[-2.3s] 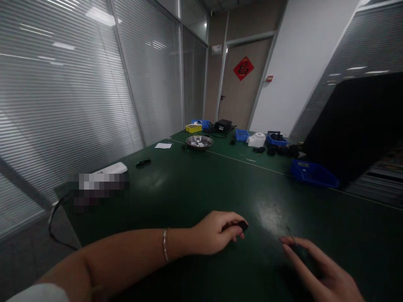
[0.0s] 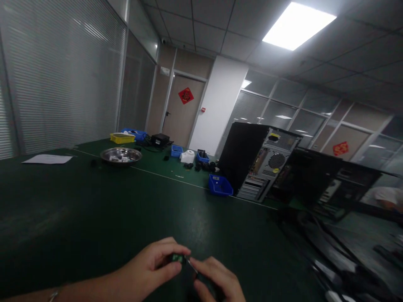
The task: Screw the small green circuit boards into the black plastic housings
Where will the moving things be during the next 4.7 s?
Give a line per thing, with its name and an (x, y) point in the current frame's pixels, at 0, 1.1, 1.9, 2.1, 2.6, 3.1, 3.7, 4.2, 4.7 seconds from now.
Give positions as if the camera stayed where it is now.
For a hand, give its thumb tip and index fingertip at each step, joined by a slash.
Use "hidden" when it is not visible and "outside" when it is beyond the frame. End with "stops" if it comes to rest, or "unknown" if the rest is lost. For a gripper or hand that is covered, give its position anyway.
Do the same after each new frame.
black plastic housing: (177, 258) (180, 262) (181, 256) (181, 255) (173, 235) (180, 246) (182, 256) (173, 265) (182, 263)
small green circuit board: (178, 258) (182, 265) hidden hidden hidden (182, 246) (180, 256) (179, 265) (183, 267)
left hand: (182, 262)/(192, 256) (184, 260)/(191, 263) (185, 261)/(187, 255) (184, 258)/(183, 249) (179, 240)/(177, 235) (180, 247)/(185, 251) (182, 256)/(192, 254) (185, 273)/(194, 263) (182, 265)/(193, 258)

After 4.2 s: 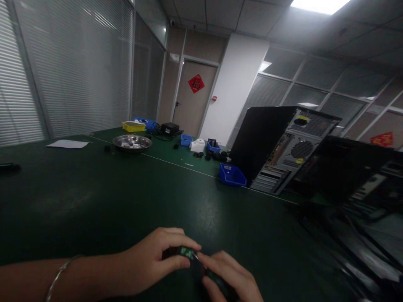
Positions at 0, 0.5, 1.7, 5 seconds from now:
dark green-handled screwdriver: (217, 279) (218, 281) (207, 275) (219, 265)
black plastic housing: (181, 252) (190, 251) (185, 255) (191, 237)
small green circuit board: (187, 253) (192, 255) (185, 256) (190, 238)
left hand: (193, 263)/(203, 253) (190, 254)/(202, 248) (190, 260)/(202, 251) (189, 247)/(202, 237)

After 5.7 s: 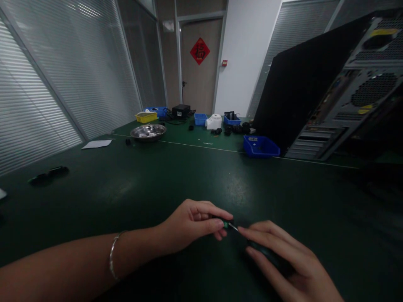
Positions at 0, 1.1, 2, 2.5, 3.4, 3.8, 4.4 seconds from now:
dark green-handled screwdriver: (258, 248) (261, 260) (273, 247) (248, 272) (260, 234) (254, 240) (251, 245)
black plastic housing: (224, 223) (228, 230) (209, 236) (212, 244) (218, 217) (220, 229) (219, 227)
small green circuit board: (225, 225) hidden (224, 264) (224, 264) (231, 230) (226, 231) (224, 234)
left hand: (228, 227)/(237, 221) (231, 229)/(233, 221) (228, 248)/(227, 244) (219, 299)/(224, 247) (223, 240)/(224, 211) (231, 263)/(226, 223) (229, 265)/(239, 221)
right hand: (250, 254)/(236, 231) (253, 263)/(234, 247) (259, 245)/(247, 227) (237, 285)/(231, 269) (233, 235)/(241, 229) (228, 238)/(235, 237) (230, 240)/(235, 241)

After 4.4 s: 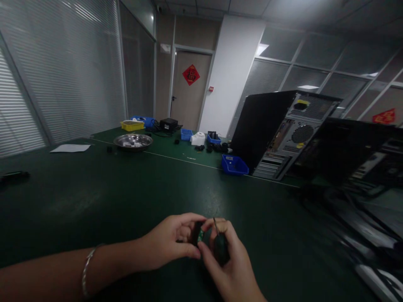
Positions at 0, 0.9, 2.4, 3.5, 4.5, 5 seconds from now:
dark green-handled screwdriver: (220, 245) (221, 253) (220, 253) (226, 251) (220, 249) (218, 252)
black plastic housing: (197, 232) (201, 232) (202, 231) (200, 231) (192, 226) (195, 230)
small green circuit board: (201, 237) hidden hidden hidden (192, 226) (196, 230)
left hand: (202, 264)/(213, 227) (209, 244)/(216, 230) (210, 247)/(214, 245) (202, 228)/(207, 229) (198, 234)/(207, 227) (198, 227)/(205, 227)
right hand: (205, 243)/(209, 242) (209, 248)/(210, 254) (207, 250)/(211, 256) (216, 249)/(208, 237) (209, 248)/(197, 230) (209, 249)/(195, 233)

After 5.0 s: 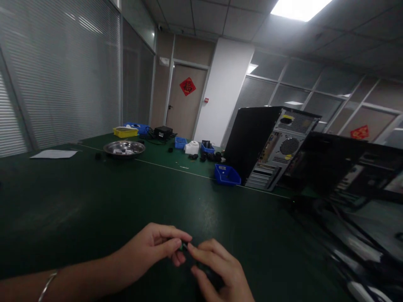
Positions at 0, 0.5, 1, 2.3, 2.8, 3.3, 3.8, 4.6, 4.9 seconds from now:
dark green-handled screwdriver: (207, 271) (208, 274) (207, 268) (209, 262) (207, 269) (209, 270) (214, 265) stops
black plastic housing: (183, 246) (180, 240) (182, 237) (180, 235) (182, 240) (182, 243) (178, 231) (167, 273) (168, 269)
small green circuit board: (184, 246) hidden hidden (184, 234) (186, 240) (189, 246) (188, 259) (186, 285) (186, 285)
left hand: (186, 242)/(194, 242) (185, 239)/(187, 234) (186, 239)/(186, 230) (187, 246)/(193, 236) (186, 241)/(194, 237) (185, 247)/(191, 237) (183, 234)/(183, 230) (180, 295)/(184, 294) (180, 297)/(184, 293)
right hand: (197, 267)/(183, 249) (196, 268)/(182, 250) (196, 268)/(184, 250) (201, 264)/(185, 245) (199, 267)/(183, 250) (200, 268)/(183, 252) (205, 265)/(191, 243) stops

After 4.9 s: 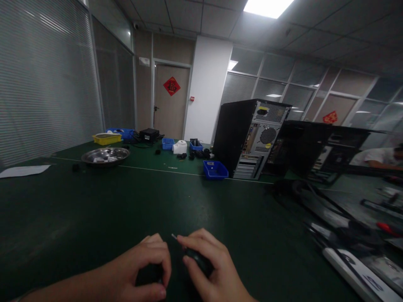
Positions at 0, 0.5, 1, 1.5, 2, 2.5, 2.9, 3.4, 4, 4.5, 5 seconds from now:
dark green-handled screwdriver: (195, 258) (195, 255) (191, 275) (188, 279) (195, 267) (201, 258) (201, 254) (194, 256) (191, 261) (193, 268) (193, 266)
black plastic housing: (151, 273) (154, 280) (157, 286) (156, 279) (165, 264) (149, 208) (89, 178) (159, 237) (160, 242) (160, 246) (164, 243)
small green circuit board: (161, 283) (161, 283) (161, 283) (164, 282) (166, 266) (161, 254) (158, 245) (155, 236) (159, 242) (162, 248) (161, 244)
left hand: (165, 298)/(169, 293) (175, 297)/(185, 301) outside/(176, 282) outside/(171, 274) (173, 301)/(185, 250) (153, 204)/(160, 199) (97, 175)/(100, 175) (164, 244)/(173, 242) (166, 252)/(174, 244) (167, 256)/(177, 247) (169, 255)/(177, 245)
right hand: (189, 260)/(176, 240) (188, 257)/(175, 239) (179, 288)/(175, 277) (179, 301)/(173, 282) (179, 280)/(180, 271) (189, 262)/(190, 258) (190, 256)/(188, 250) (188, 258)/(182, 249) (183, 268)/(171, 255) (185, 273)/(172, 261) (185, 274)/(172, 261)

